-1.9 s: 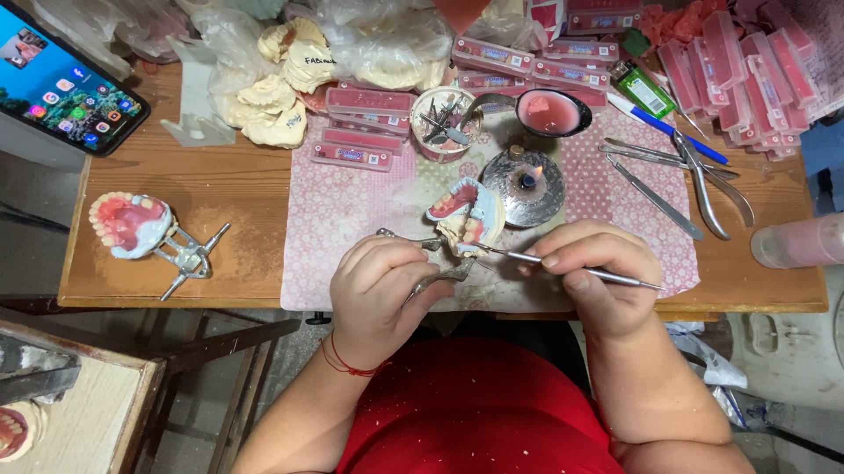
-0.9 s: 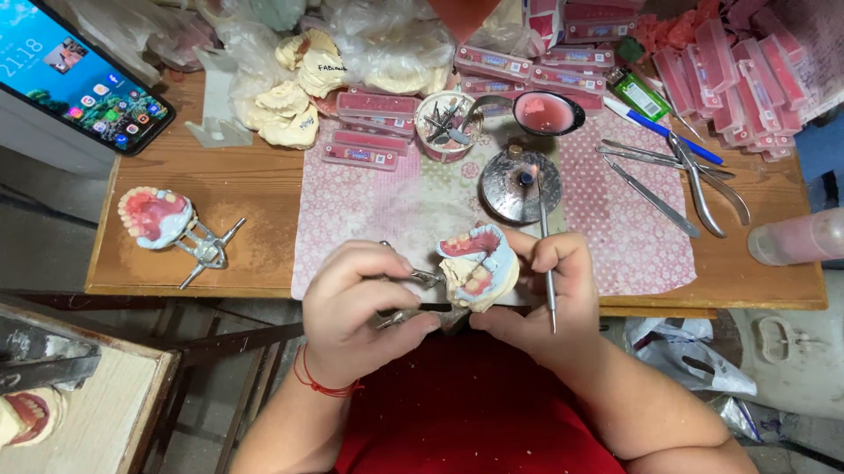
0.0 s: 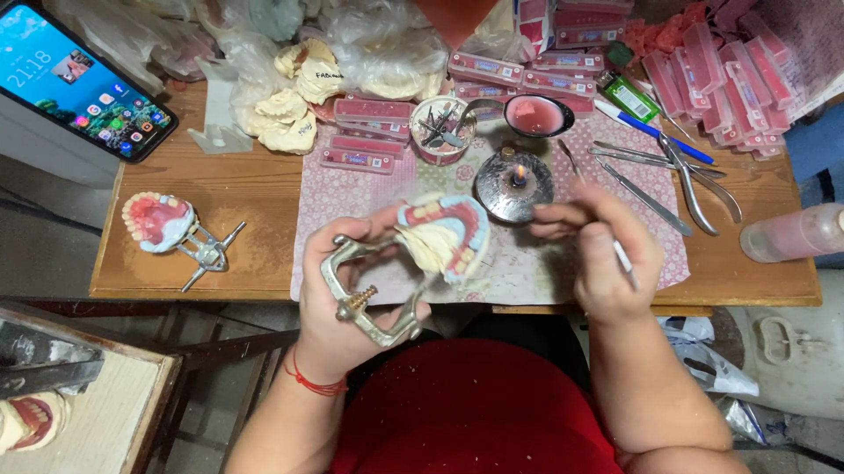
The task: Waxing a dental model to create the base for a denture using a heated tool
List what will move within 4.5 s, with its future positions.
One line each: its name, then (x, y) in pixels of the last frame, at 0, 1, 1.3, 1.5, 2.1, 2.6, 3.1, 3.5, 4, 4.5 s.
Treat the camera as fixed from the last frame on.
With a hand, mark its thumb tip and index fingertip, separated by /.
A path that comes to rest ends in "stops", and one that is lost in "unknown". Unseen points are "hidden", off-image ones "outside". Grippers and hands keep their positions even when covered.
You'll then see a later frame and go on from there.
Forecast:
blue and cream dental model with pink wax on a brass-spring articulator: (422, 252) (461, 192) (456, 194) (448, 186) (448, 197) (443, 187) (442, 188) (445, 189) (449, 191) (451, 194)
double-ended metal wax spatula: (599, 215) (596, 199) (594, 197) (591, 198) (590, 200) (626, 148) (612, 143) (608, 144) (608, 146) (571, 209)
left hand: (436, 313)/(365, 227) (457, 212)/(443, 183) (454, 241)/(436, 186) (449, 225)/(421, 193) (454, 237)/(426, 185) (452, 231)/(417, 176) (453, 241)/(420, 176) (455, 223)/(423, 183) (458, 236)/(428, 182) (455, 233)/(437, 184)
right hand: (594, 228)/(574, 190) (610, 192)/(584, 192) (606, 193)/(581, 190) (603, 192)/(574, 188) (605, 193)/(578, 190) (648, 142)/(633, 142) (633, 136)/(609, 135) (635, 136)/(606, 135) (634, 139)/(606, 138) (594, 205)/(572, 203)

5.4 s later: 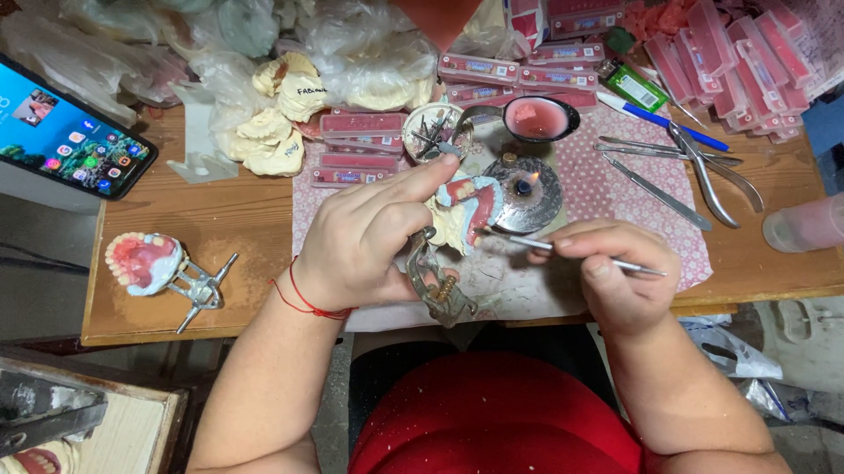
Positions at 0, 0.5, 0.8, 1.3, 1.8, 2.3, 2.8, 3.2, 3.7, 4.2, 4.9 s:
double-ended metal wax spatula: (575, 253) (574, 252) (598, 220) (612, 202) (611, 202) (610, 204) (609, 203) (609, 203) (609, 203) (610, 204) (575, 249)
right hand: (586, 261)/(559, 249) (591, 259)/(566, 251) (628, 234)/(601, 216) (608, 193)/(599, 194) (611, 189)/(593, 194) (606, 195)/(595, 195) (605, 198)/(596, 194) (605, 199)/(597, 195) (608, 198)/(598, 194) (606, 199)/(599, 194) (573, 255)/(545, 244)

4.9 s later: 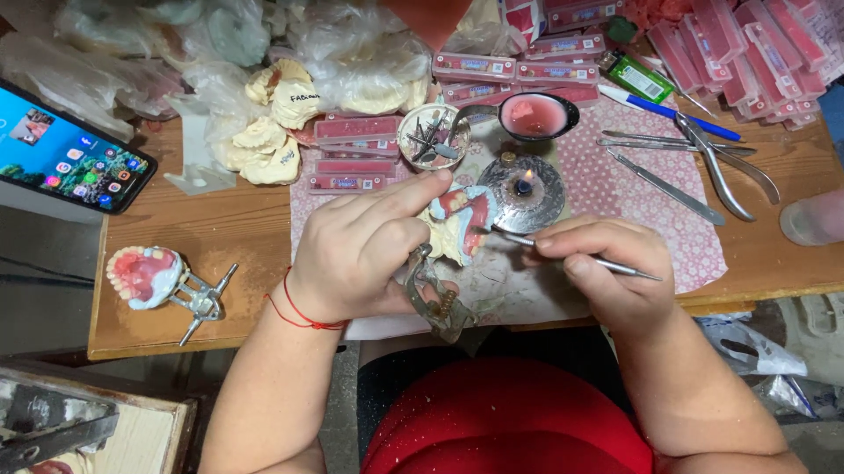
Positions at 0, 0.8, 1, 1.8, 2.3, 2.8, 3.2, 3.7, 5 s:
double-ended metal wax spatula: (574, 254) (559, 259) (555, 264) (563, 266) (575, 260) (635, 176) (630, 145) (625, 149) (573, 250)
right hand: (571, 260)/(543, 249) (556, 268)/(535, 255) (551, 273)/(529, 260) (561, 274)/(538, 264) (572, 268)/(549, 257) (639, 174)/(641, 173) (645, 135)/(624, 135) (644, 143)/(615, 138) (582, 259)/(562, 248)

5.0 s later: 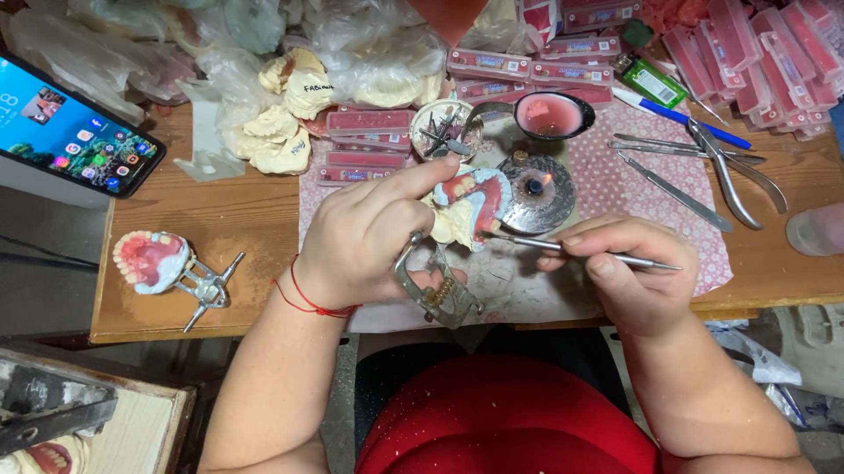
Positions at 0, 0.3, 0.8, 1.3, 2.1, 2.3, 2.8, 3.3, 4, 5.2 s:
double-ended metal wax spatula: (583, 252) (581, 266) (544, 287) (576, 244) (562, 274) (558, 275) (547, 294) (669, 157) (659, 143) (622, 184)
left hand: (456, 275)/(419, 227) (448, 275)/(416, 226) (450, 274)/(411, 227) (452, 271)/(419, 224) (444, 278)/(429, 217) stops
right hand: (592, 261)/(572, 249) (587, 276)/(571, 264) (560, 321)/(545, 302) (578, 264)/(570, 247) (562, 290)/(540, 272) (554, 288)/(534, 272) (537, 303)/(521, 286) (673, 144)/(667, 149) (669, 136)/(646, 132) (647, 180)/(627, 177)

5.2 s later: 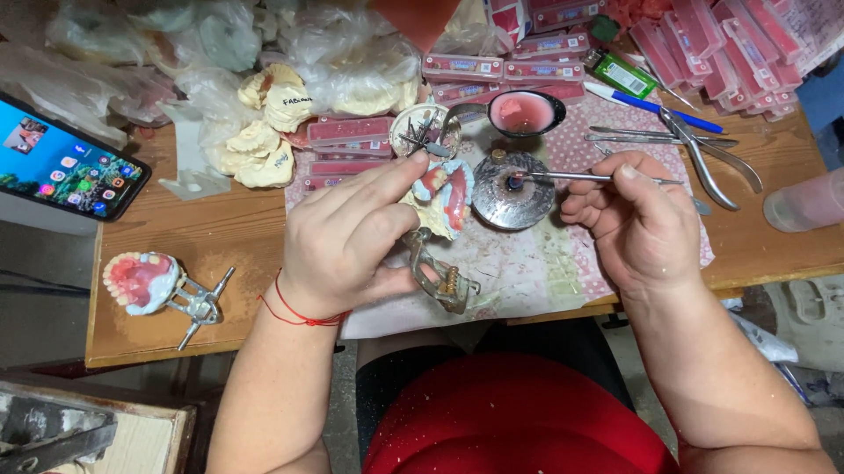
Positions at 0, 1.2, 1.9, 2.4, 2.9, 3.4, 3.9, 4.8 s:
double-ended metal wax spatula: (596, 178) (525, 278) (508, 261) (507, 257) (502, 259) (515, 250) (597, 192) (596, 203)
left hand: (437, 281)/(406, 218) (430, 283)/(434, 214) (443, 275)/(432, 213) (440, 283)/(431, 211) (439, 280)/(431, 211) (439, 272)/(430, 208) (436, 267)/(397, 223) (438, 271)/(391, 235)
right hand: (619, 173)/(600, 170) (522, 286)/(510, 274) (496, 262)/(489, 255) (488, 258)/(484, 250) (478, 255)/(478, 254) (507, 250)/(496, 245) (595, 192)/(588, 183) (596, 199)/(591, 194)

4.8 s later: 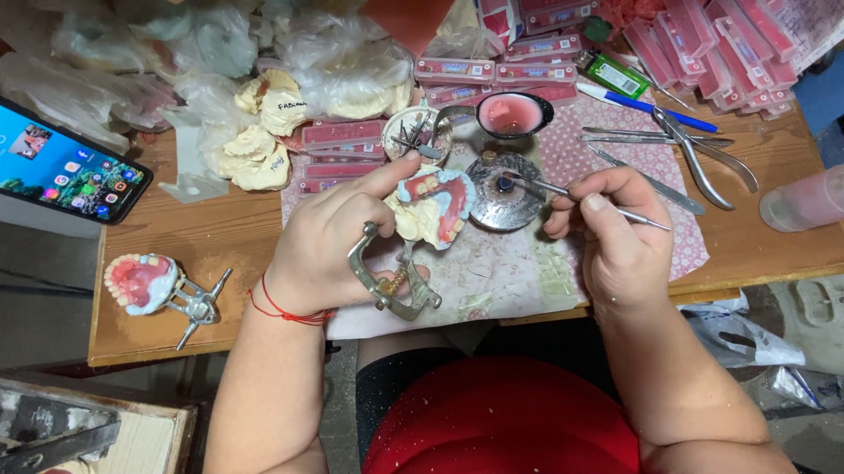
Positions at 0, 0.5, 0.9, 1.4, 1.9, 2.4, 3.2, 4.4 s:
double-ended metal wax spatula: (587, 201) (585, 204) (586, 205) (539, 281) (534, 277) (531, 284) (538, 267) (538, 251)
left hand: (427, 269)/(381, 234) (419, 279)/(378, 240) (426, 274)/(383, 237) (428, 285)/(380, 243) (424, 268)/(381, 242) (428, 279)/(383, 240) (429, 268)/(390, 237) (423, 263)/(411, 217)
right hand: (586, 198)/(582, 192) (584, 200)/(580, 195) (584, 202)/(580, 194) (544, 296)/(519, 278) (540, 292)/(518, 279) (537, 297)/(510, 285) (535, 279)/(517, 263) (521, 260)/(504, 247)

